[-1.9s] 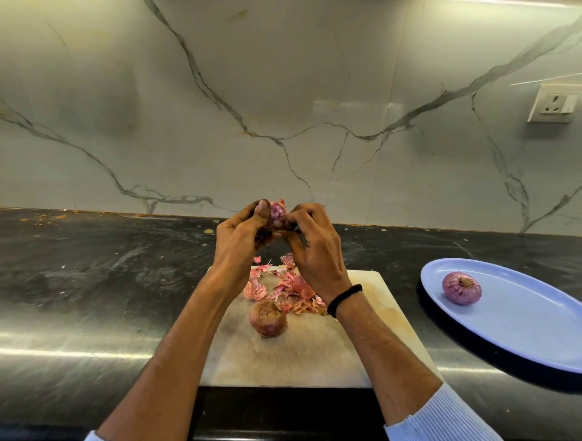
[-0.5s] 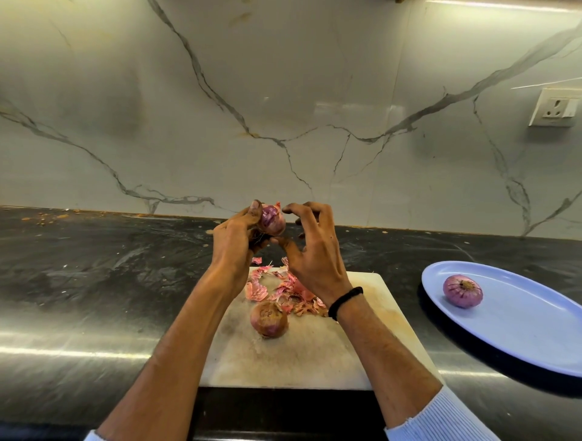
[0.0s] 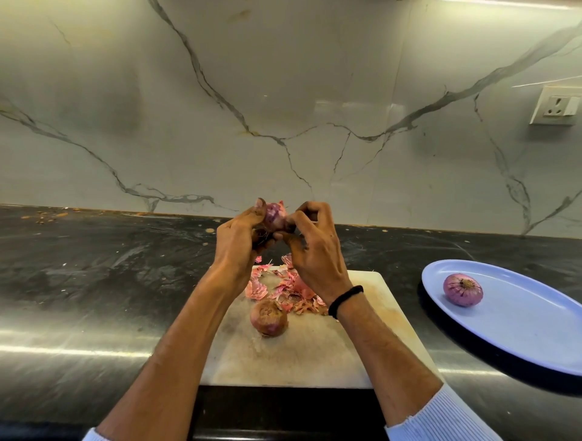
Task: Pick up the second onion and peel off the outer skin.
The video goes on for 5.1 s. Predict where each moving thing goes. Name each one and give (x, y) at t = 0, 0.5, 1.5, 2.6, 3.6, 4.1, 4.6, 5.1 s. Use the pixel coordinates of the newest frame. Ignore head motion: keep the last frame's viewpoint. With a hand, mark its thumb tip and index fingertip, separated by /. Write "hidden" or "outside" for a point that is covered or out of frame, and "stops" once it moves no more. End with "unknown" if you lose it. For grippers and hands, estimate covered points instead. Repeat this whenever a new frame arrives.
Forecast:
right hand: (285, 233)/(287, 217) (283, 232)/(289, 210) (284, 228)/(288, 210) (292, 226)/(293, 208) (290, 228)/(292, 210) (289, 228)/(290, 214) (293, 228)/(293, 222) (302, 231)/(302, 216)

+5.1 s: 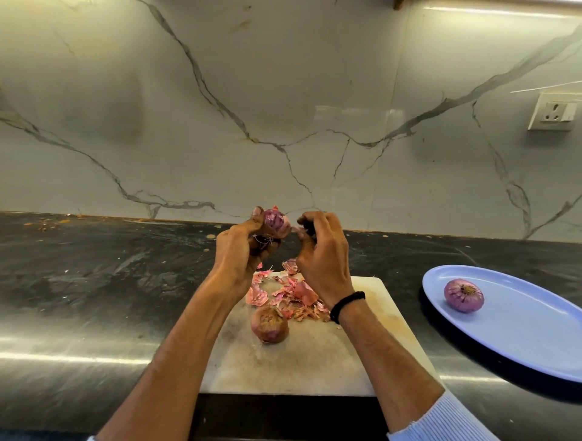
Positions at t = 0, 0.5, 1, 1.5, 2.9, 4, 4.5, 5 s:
left hand: (261, 214)/(271, 223) (266, 209)/(277, 223) (269, 212)/(274, 214) (272, 217)/(275, 214) (274, 215)/(277, 211) (268, 213)/(273, 215) (259, 210)/(267, 216) (266, 212)/(274, 216)
right hand: (302, 237)/(302, 222) (281, 236)/(292, 216) (272, 247)/(286, 215) (273, 247)/(284, 219) (311, 232)/(303, 223) (265, 252)/(290, 215) (271, 245)/(291, 231) (267, 253)/(290, 217)

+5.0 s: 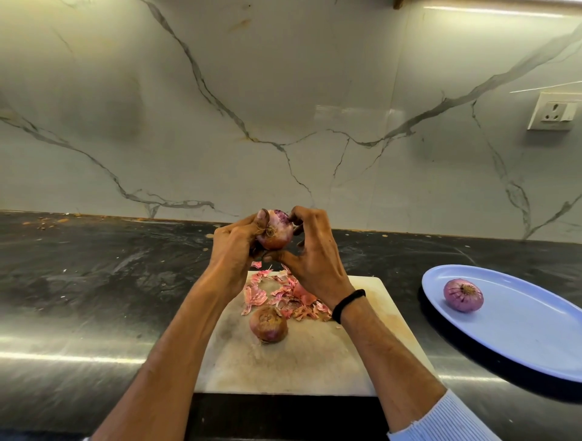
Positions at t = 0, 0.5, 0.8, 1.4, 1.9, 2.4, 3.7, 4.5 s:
right hand: (266, 252)/(289, 216) (272, 245)/(288, 213) (271, 245)/(284, 214) (281, 232)/(291, 221) (307, 227)/(302, 224) (270, 245)/(288, 214) (300, 228)/(297, 221) (274, 245)/(291, 215)

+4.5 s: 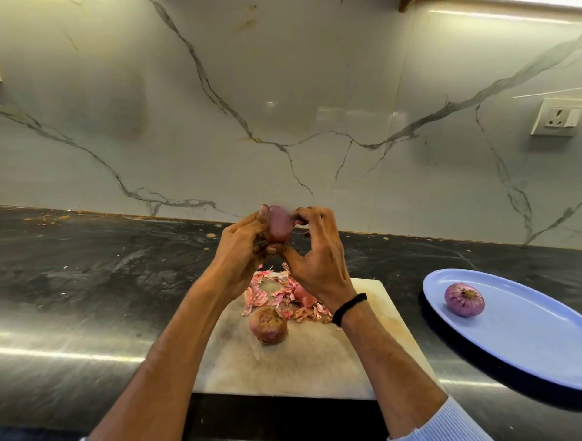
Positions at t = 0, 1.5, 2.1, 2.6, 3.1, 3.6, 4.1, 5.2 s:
partly peeled red onion: (276, 225) (275, 227) (263, 225) (274, 226) (277, 227) (275, 227) (278, 229) (268, 227)
left hand: (266, 209)/(281, 216) (262, 208)/(281, 221) (250, 212)/(262, 216) (263, 218)/(281, 222) (265, 218)/(281, 222) (264, 217)/(276, 220) (274, 222)/(279, 220) (264, 213)/(262, 216)
right hand: (276, 246)/(293, 216) (305, 230)/(302, 231) (291, 232)/(304, 214) (283, 238)/(294, 231) (277, 243)/(296, 223) (279, 240)/(294, 228) (284, 242)/(294, 223) (298, 232)/(295, 230)

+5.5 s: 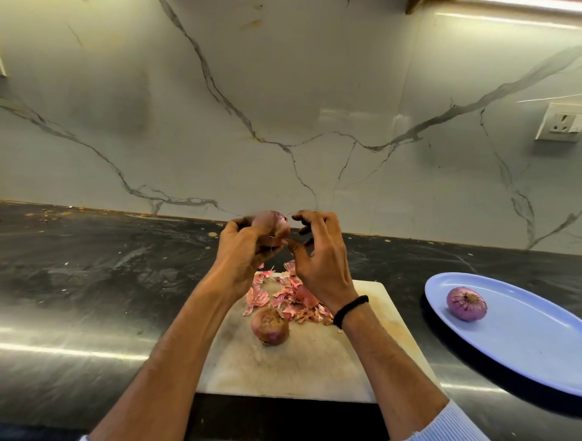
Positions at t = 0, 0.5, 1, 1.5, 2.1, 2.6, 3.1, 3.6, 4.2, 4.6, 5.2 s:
left hand: (271, 219)/(263, 217) (279, 221)/(269, 219) (277, 214)/(266, 218) (281, 218)/(271, 219) (263, 212)/(269, 215) (271, 214)/(274, 215) (269, 211)/(275, 214) (269, 213)/(275, 216) (262, 209)/(273, 218) (266, 215)/(279, 221) (257, 212)/(266, 218)
right hand: (291, 241)/(296, 218) (291, 240)/(293, 219) (298, 236)/(296, 228) (310, 231)/(305, 225) (286, 240)/(294, 215) (290, 241)/(294, 219) (285, 243)/(292, 219) (287, 240)/(292, 218) (284, 239)/(294, 222) (291, 231)/(290, 213) (291, 237)/(293, 225)

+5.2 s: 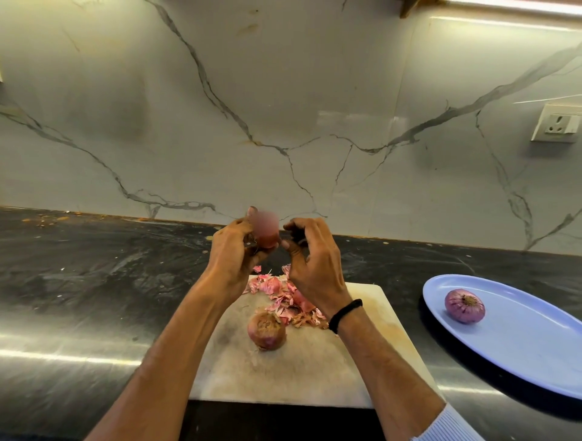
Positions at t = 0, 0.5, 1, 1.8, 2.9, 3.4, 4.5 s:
left hand: (253, 215)/(262, 221) (264, 220)/(271, 223) (271, 221)/(274, 226) (271, 216)/(275, 227) (264, 213)/(268, 224) (272, 217)/(276, 223) (266, 215)/(268, 223)
right hand: (287, 241)/(289, 229) (288, 246)/(291, 227) (285, 244)/(284, 233) (286, 242)/(288, 226) (294, 233)/(294, 218) (300, 235)/(296, 230) (283, 245)/(288, 220)

